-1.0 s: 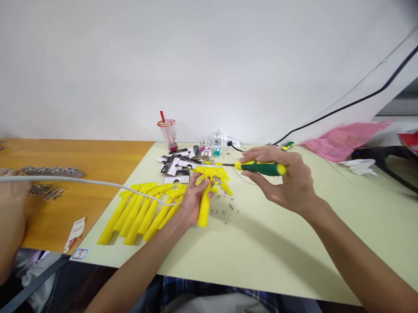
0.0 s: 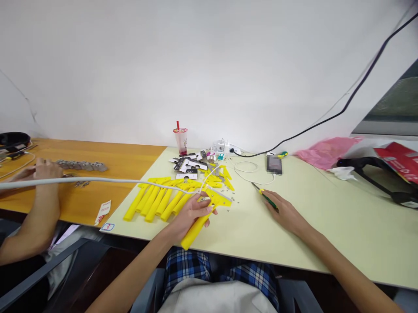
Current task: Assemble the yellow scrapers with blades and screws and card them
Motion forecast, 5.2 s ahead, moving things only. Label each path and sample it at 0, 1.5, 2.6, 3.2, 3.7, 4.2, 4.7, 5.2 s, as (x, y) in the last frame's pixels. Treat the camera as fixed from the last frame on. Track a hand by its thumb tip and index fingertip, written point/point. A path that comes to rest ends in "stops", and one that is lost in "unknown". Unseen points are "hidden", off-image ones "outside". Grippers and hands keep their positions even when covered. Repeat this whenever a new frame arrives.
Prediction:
yellow scraper with fitted blade: (201, 221) (209, 246) (249, 150) (251, 154) (252, 153) (255, 158) (252, 160) (252, 168)
green and yellow screwdriver: (265, 197) (281, 197) stops
black and white packaging card: hidden (254, 151) (253, 168) (246, 168) (246, 168) (245, 168) (247, 163) (255, 162)
left hand: (215, 209)/(209, 198) (215, 241)/(223, 215) (262, 140)/(252, 134) (268, 146)/(258, 142) (269, 141)/(257, 138) (271, 151)/(260, 146) (260, 153)/(253, 150) (260, 156)/(254, 156)
right hand: (266, 202)/(260, 193) (250, 158)/(258, 146) (248, 175)/(243, 173) (251, 176)/(243, 176) (249, 176)/(244, 177) (249, 177)/(243, 176) (253, 174)/(251, 171) (260, 173)/(258, 169)

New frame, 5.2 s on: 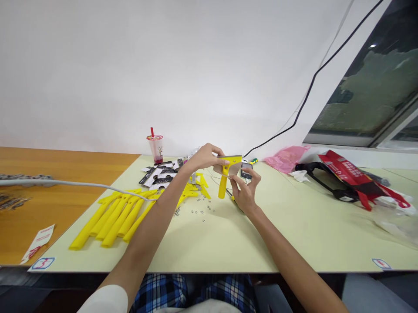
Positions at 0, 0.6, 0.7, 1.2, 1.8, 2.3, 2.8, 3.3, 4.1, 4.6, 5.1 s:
yellow scraper with fitted blade: (225, 175) (229, 167) (229, 167) (226, 175) (220, 170) (226, 169) (225, 174) (225, 179) (267, 231) (295, 229) (312, 228)
black and white packaging card: (227, 169) (231, 149) (232, 148) (212, 171) (223, 171) (217, 163) (220, 174) (221, 184) (242, 202) (270, 205) (287, 207)
yellow scraper handle: (91, 222) (91, 222) (91, 222) (91, 222) (91, 222) (91, 222) (91, 222) (91, 222) (91, 222) (91, 222) (92, 193)
left hand: (231, 163)/(226, 163) (227, 136)/(228, 144) (225, 133)/(228, 143) (220, 139)/(212, 154) (225, 145)/(227, 153) (225, 146)/(225, 149) (232, 154)/(232, 153) (229, 169)/(225, 167) (246, 207)/(257, 190) (102, 211)/(101, 210) (94, 201)/(94, 196)
right hand: (233, 179)/(230, 176) (225, 179)/(222, 178) (225, 179)/(223, 177) (224, 182)/(227, 175) (227, 183)/(219, 174) (229, 182)/(222, 167) (230, 182)/(226, 174) (232, 182)/(228, 178) (247, 205)/(249, 216) unknown

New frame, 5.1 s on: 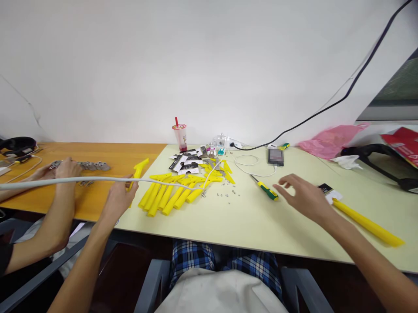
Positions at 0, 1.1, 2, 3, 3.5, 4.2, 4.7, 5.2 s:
yellow scraper handle: (136, 176) (206, 171) (202, 169) (200, 168) (200, 169) (199, 168) (199, 168) (204, 169)
small yellow clamp plate: hidden hidden hidden hidden hidden hidden (232, 169) (266, 167)
left hand: (138, 182)/(137, 178) (207, 159)/(206, 156) (202, 158)/(204, 153) (198, 158)/(200, 152) (198, 158)/(200, 153) (198, 157)/(200, 153) (198, 157)/(199, 152) (204, 157)/(201, 156)
right hand: (274, 186)/(280, 187) (223, 185)/(223, 187) (223, 184)/(223, 185) (212, 160)/(214, 157) (217, 164)/(219, 161) (213, 169)/(213, 165) (233, 170)/(234, 168) (265, 166)/(267, 161)

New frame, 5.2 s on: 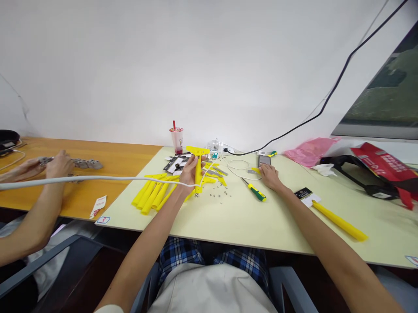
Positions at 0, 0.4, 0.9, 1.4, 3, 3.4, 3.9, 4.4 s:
yellow scraper handle: (199, 168) (205, 159) (207, 159) (209, 169) (205, 186) (205, 188) (206, 191) hidden
small yellow clamp plate: (255, 171) (253, 171) (253, 171) (239, 164) (225, 175) (225, 176) (240, 170) (239, 173)
grey metal blade: hidden hidden hidden hidden (223, 166) (220, 170) (231, 172) (225, 169)
left hand: (199, 157)/(197, 156) (205, 152)/(207, 147) (209, 151)/(211, 148) (212, 158)/(215, 157) (221, 172)/(216, 167) (224, 173)/(220, 170) (226, 172)/(225, 173) unknown
right hand: (255, 170)/(257, 165) (253, 172)/(255, 167) (256, 166)/(255, 170) (238, 157)/(236, 163) (228, 166)/(226, 165) (225, 170)/(228, 167) (236, 160)/(238, 169) (232, 164)/(236, 170)

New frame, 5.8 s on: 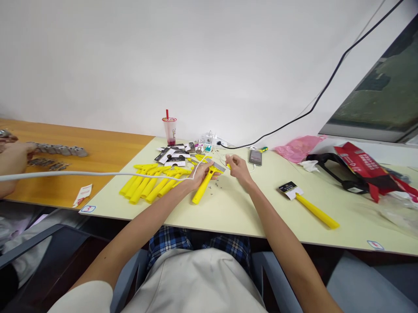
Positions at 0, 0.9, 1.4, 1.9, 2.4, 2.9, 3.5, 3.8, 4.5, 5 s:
yellow scraper handle: (204, 183) (205, 185) (205, 184) (206, 183) (208, 184) (209, 184) (209, 183) (211, 182) (214, 179) (211, 171)
small yellow clamp plate: (228, 162) (231, 160) (229, 155) (215, 161) (213, 165) (212, 167) (212, 164) (212, 162) (212, 158) (208, 151)
grey metal blade: (219, 167) (218, 167) (217, 166) (216, 167) hidden hidden hidden hidden (213, 154) (209, 148)
left hand: (215, 161)/(216, 165) (216, 163)/(217, 166) (215, 163)/(216, 166) (215, 164)/(217, 165) (217, 166)/(218, 164) (218, 164)/(219, 164) (218, 165)/(218, 165) (220, 165)/(219, 163) (220, 165)/(218, 161) (212, 154)/(210, 153)
right hand: (224, 157)/(228, 165) (231, 157)/(233, 153) (236, 152)/(240, 155) (222, 159)/(228, 165) (219, 163)/(220, 166) (219, 165)/(219, 166) (218, 165)/(219, 163) (219, 161)/(218, 161) (224, 157)/(220, 155) (222, 162)/(217, 163)

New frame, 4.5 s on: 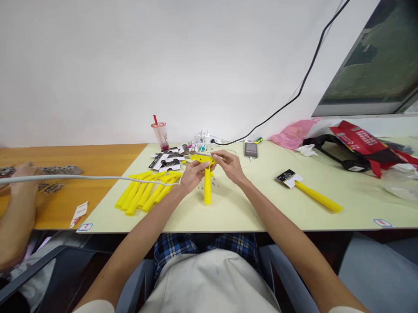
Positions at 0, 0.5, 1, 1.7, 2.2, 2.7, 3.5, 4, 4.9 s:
yellow scraper handle: (207, 180) (204, 173) (199, 172) (200, 171) (200, 173) (204, 180) (206, 187) (209, 195) (209, 197)
small yellow clamp plate: (202, 159) (198, 153) (194, 155) (197, 158) (197, 158) (201, 161) (207, 168) (213, 175) (215, 179)
grey metal blade: (203, 155) (198, 149) (195, 151) (197, 155) (197, 155) (201, 158) (208, 165) hidden hidden
small silver screw: hidden hidden hidden (211, 181) (211, 175) (221, 162) (218, 162) (211, 169) (208, 174)
left hand: (211, 165)/(209, 161) (202, 155)/(201, 155) (197, 157)/(196, 156) (199, 157)/(199, 161) (200, 157)/(201, 161) (203, 163)/(204, 163) (211, 170)/(210, 169) (218, 178)/(218, 176) (220, 180)/(219, 179)
right hand: (214, 156)/(210, 155) (214, 162)/(210, 163) (213, 182)/(213, 184) (215, 182)/(213, 185) (213, 181)/(211, 184) (221, 157)/(221, 164) (218, 156)/(220, 164) (209, 167)/(212, 171) (208, 174)/(213, 170)

